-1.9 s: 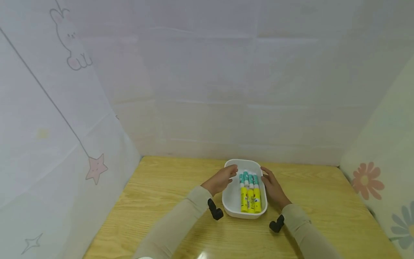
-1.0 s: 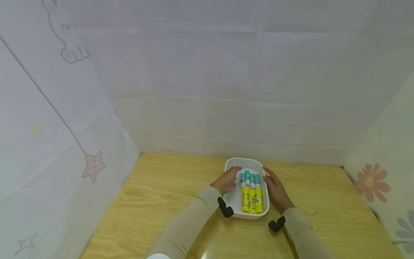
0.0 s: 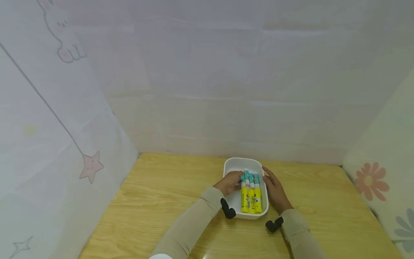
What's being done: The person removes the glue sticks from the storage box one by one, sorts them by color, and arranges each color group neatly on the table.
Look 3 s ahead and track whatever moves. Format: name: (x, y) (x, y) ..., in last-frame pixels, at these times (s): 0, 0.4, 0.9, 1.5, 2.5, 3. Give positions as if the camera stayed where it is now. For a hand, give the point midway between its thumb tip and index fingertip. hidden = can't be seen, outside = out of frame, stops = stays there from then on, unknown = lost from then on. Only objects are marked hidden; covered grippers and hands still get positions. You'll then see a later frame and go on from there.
teal and white glue stick: (243, 181) (243, 178) (243, 179) (243, 179) (246, 172) (234, 157)
left hand: (239, 174) (237, 178) (237, 179) (238, 178) (240, 173) (229, 159)

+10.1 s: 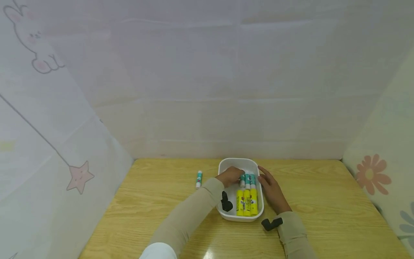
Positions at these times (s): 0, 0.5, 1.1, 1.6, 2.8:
teal and white glue stick: (243, 180) (243, 179) (244, 179) (243, 179) (238, 161)
left hand: (239, 174) (238, 174) (238, 177) (238, 176) (231, 158)

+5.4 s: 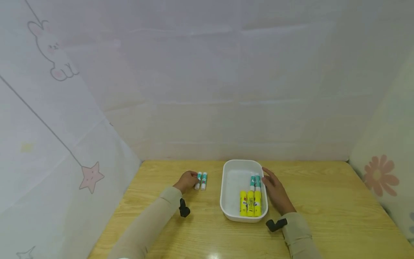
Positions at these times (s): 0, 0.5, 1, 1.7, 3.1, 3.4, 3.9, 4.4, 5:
left hand: (193, 177) (193, 177) (193, 177) (193, 177) (226, 166) (233, 168) (237, 173) (240, 174) (242, 175)

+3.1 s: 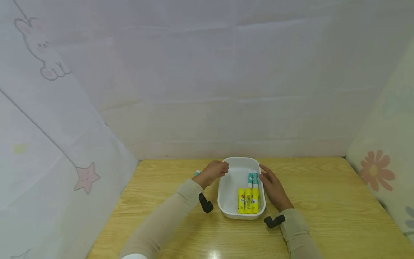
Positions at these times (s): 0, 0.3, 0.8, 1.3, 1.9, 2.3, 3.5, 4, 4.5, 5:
left hand: (223, 164) (230, 166) (235, 170) (237, 172) (240, 173) (241, 173) (244, 178) (245, 177) (244, 175) (242, 172)

